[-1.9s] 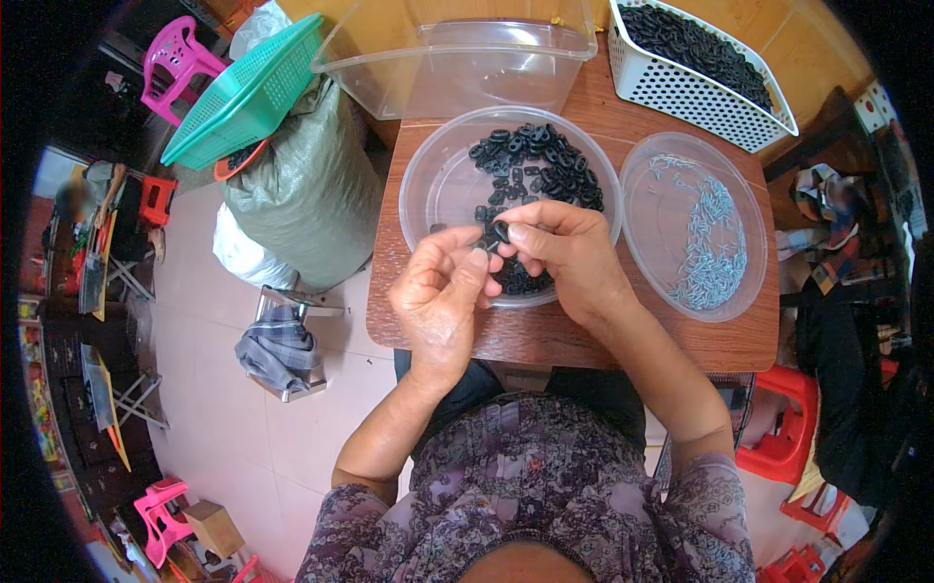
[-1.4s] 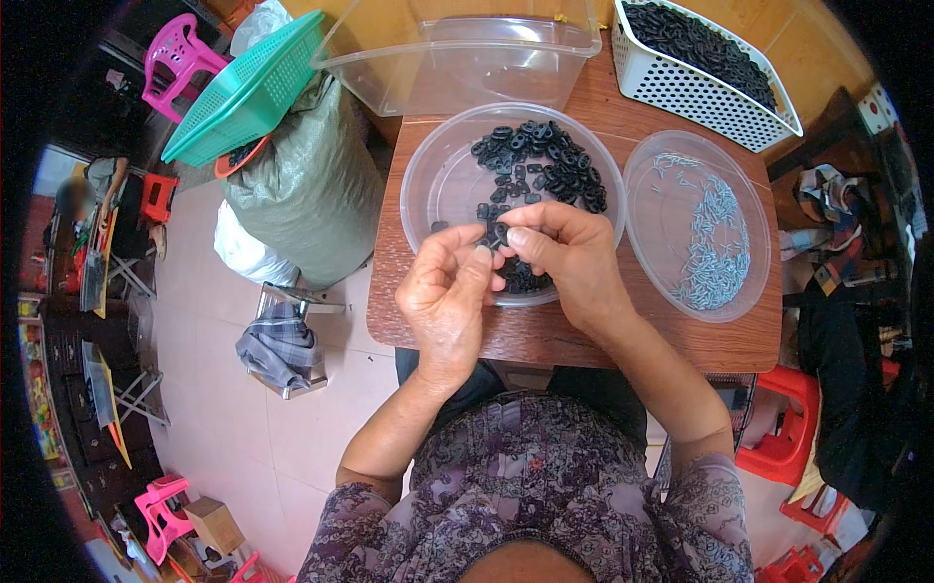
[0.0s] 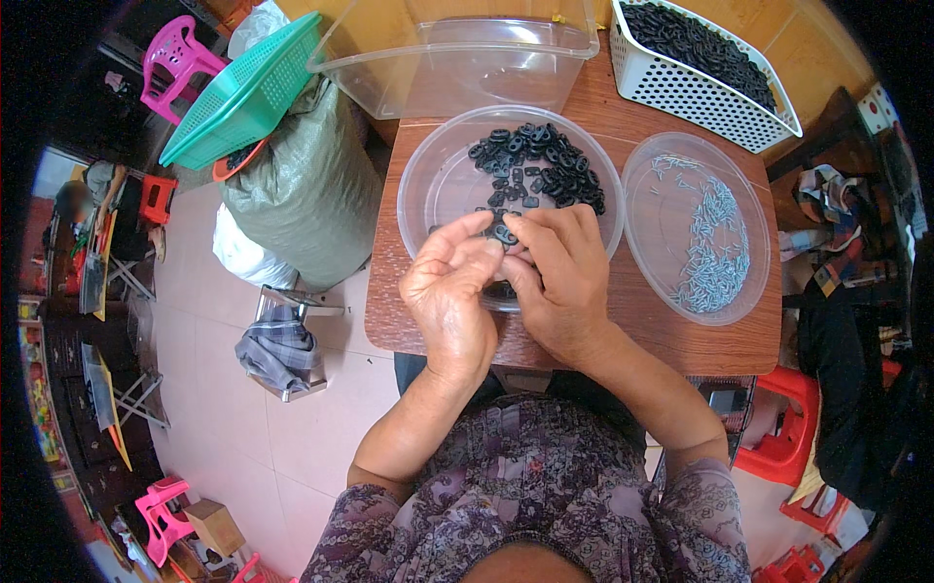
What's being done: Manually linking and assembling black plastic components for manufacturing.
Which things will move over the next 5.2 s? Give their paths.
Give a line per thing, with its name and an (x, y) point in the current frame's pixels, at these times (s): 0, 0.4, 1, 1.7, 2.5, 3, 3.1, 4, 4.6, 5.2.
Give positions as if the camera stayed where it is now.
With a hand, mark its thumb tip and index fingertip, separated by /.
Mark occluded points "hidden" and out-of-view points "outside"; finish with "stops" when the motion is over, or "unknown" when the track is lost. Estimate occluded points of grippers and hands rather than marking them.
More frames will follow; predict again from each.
black plastic oval buckle frame: (502, 233) (511, 232) (515, 237) (515, 244) (511, 256) (509, 263) (509, 263) (670, 187) (729, 100) hidden
small black plastic buckle insert: (498, 233) (509, 232) (512, 237) (514, 244) (511, 256) (509, 263) (509, 263) (670, 187) (729, 100) hidden
left hand: (489, 243)/(480, 214) (497, 241)/(495, 215) (508, 247)/(507, 218) (502, 246)/(507, 222) (494, 264)/(492, 238) (496, 273)/(488, 259) (498, 274)/(489, 260) (506, 229)/(539, 199) (480, 225)/(496, 201) (481, 258)/(486, 242)
right hand: (515, 256)/(517, 221) (522, 255)/(524, 222) (525, 257)/(528, 227) (523, 267)/(526, 233) (518, 275)/(523, 243) (515, 273)/(523, 245) (516, 275)/(522, 247) (676, 197)/(675, 176) (734, 106)/(732, 93) (729, 58)/(727, 53)

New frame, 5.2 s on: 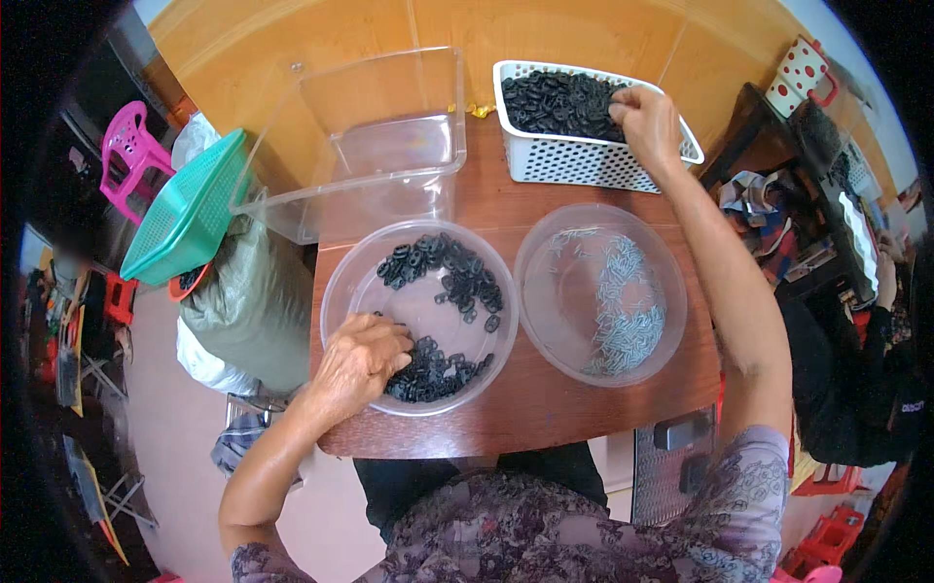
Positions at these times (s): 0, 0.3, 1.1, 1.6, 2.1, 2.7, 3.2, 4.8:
small silver metal pin: hidden hidden hidden hidden hidden hidden (533, 280) (447, 361)
left hand: (404, 363)/(405, 348) (405, 335)/(403, 328) (443, 309)/(442, 295) (433, 320)/(426, 319) (431, 332)/(427, 338) (432, 342)/(429, 345) (429, 345)/(427, 348) (435, 364)/(440, 357)
right hand: (619, 106)/(618, 100) (625, 83)/(633, 72) (588, 277)/(585, 266) (547, 276)/(543, 264) (539, 283)/(530, 275) (534, 282)/(542, 281) (541, 285)/(542, 279) (456, 367)/(454, 343)

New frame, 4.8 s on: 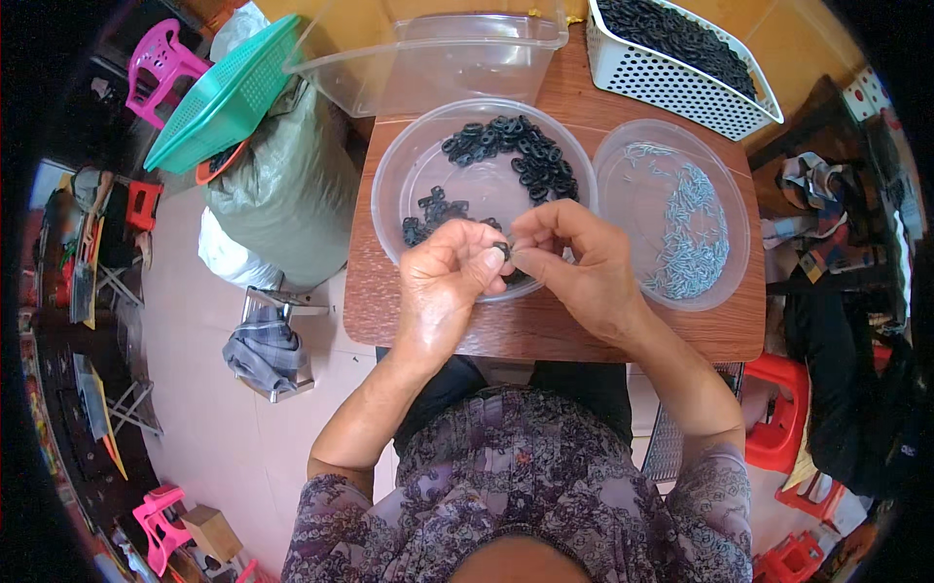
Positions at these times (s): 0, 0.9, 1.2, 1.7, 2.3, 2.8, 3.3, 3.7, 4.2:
small black plastic buckle insert: (501, 251) (493, 241) (493, 247) (463, 221) (446, 217) (448, 217) (453, 219) (455, 222) (458, 227)
black plastic oval buckle frame: hidden hidden hidden hidden (505, 171) (497, 181) (479, 222) stops
left hand: (499, 249)/(504, 243) (494, 243)/(496, 240) (493, 253)/(498, 247) (464, 228)/(466, 207) (445, 222)/(448, 206) (446, 223)/(449, 206) (451, 223)/(452, 205) (447, 225)/(451, 205) (446, 229)/(450, 214)
right hand: (521, 256)/(522, 230) (515, 248)/(517, 237) (507, 248)/(512, 249) (543, 175)/(542, 165) (523, 170)/(515, 160) (504, 185)/(503, 174) (484, 230)/(478, 223) (486, 228)/(474, 207) (492, 224)/(479, 209)

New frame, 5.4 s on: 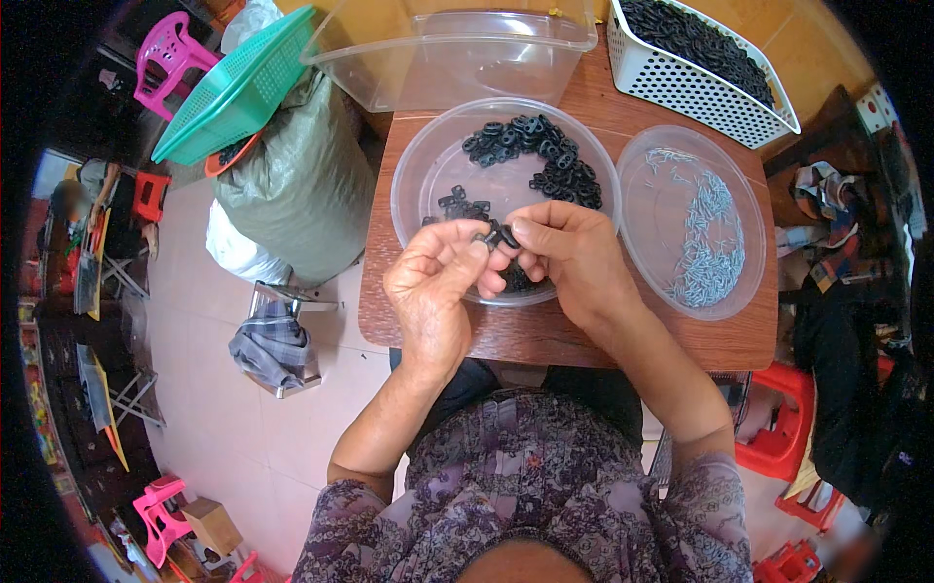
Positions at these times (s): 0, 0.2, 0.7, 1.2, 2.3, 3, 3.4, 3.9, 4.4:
small black plastic buckle insert: (489, 238) (491, 237) (492, 239) (492, 244) (492, 236) (505, 239) (512, 243) (517, 249) (519, 248)
left hand: (478, 240)/(481, 226) (483, 245)/(486, 231) (485, 248)/(487, 234) (486, 253)/(489, 235) (487, 242)/(484, 213) (488, 238)/(493, 215) (496, 249)/(504, 223) (510, 256)/(503, 228) (510, 253)/(509, 224)
right hand: (517, 226)/(511, 225) (520, 219)/(511, 219) (518, 223)/(511, 217) (517, 231)/(510, 218) (511, 253)/(505, 233) (512, 263)/(517, 226) (521, 267)/(527, 229) (521, 272)/(530, 237) (522, 273)/(529, 238)

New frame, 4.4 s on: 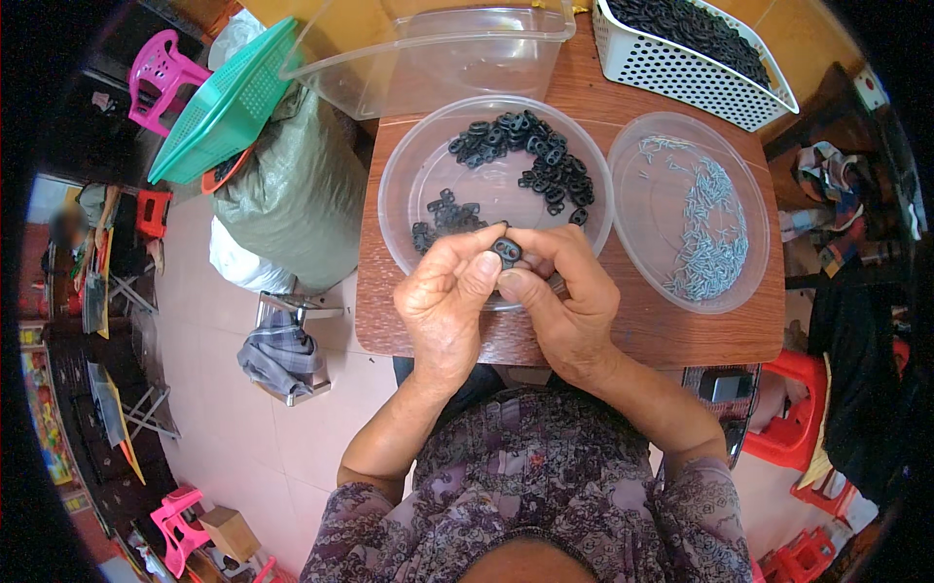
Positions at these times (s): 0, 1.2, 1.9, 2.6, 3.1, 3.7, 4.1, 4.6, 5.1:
small black plastic buckle insert: (505, 251) (504, 261) (497, 268) (495, 287) (530, 277) (672, 164) hidden hidden hidden
black plastic oval buckle frame: (506, 251) (504, 261) (497, 268) (495, 287) (530, 277) (672, 164) hidden hidden hidden
left hand: (495, 257)/(494, 227) (492, 272)/(487, 237) (479, 282)/(477, 254) (473, 305)/(472, 277) (508, 293)/(509, 263) (456, 166)/(468, 146) (448, 165)/(452, 151) (467, 171)/(464, 148) (482, 168)/(476, 136)
right hand: (510, 276)/(516, 239) (507, 280)/(517, 246) (494, 284)/(507, 250) (497, 301)/(505, 267) (532, 285)/(540, 262) (683, 169)/(682, 156) (718, 50)/(717, 48) (697, 37)/(700, 26) (687, 126)/(680, 111)

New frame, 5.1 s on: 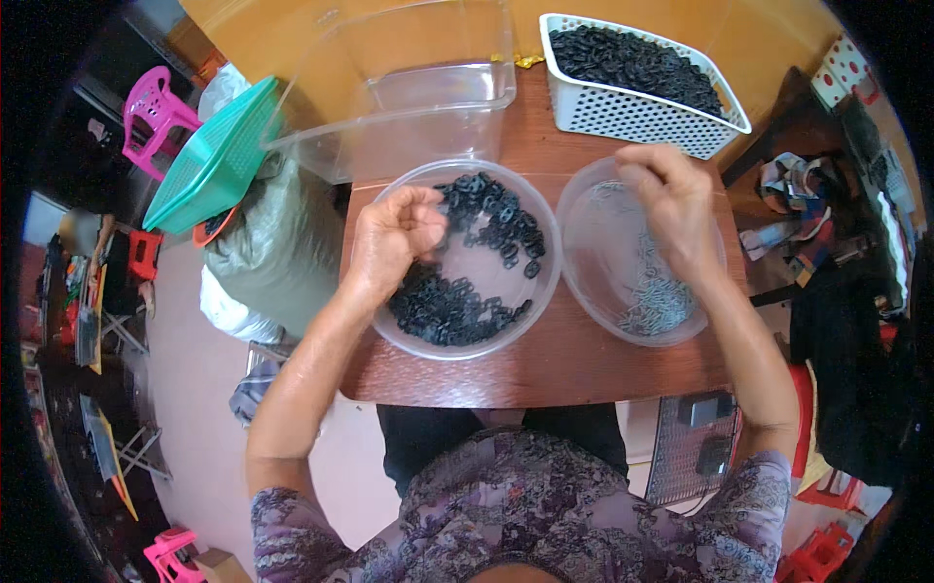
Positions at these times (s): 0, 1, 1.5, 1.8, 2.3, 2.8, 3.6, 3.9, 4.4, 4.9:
small silver metal pin: hidden hidden hidden hidden hidden hidden (497, 300) (486, 299) (469, 296) (462, 304)
left hand: (443, 229)/(438, 198) (458, 291)/(459, 282) (461, 301)/(462, 278) (454, 293)/(462, 278) (457, 296)/(462, 288) (458, 299)/(463, 291) (469, 290)/(472, 289) (466, 297)/(463, 293) (452, 294)/(455, 289) (450, 303)/(459, 293)
right hand: (630, 170)/(624, 157) (482, 295)/(491, 291) (475, 339)/(479, 317) (503, 330)/(491, 301) (608, 223)/(601, 215) (604, 224)/(603, 217) (515, 297)/(521, 296) (490, 310)/(492, 310) (488, 303)/(490, 300) (477, 306)/(479, 312)

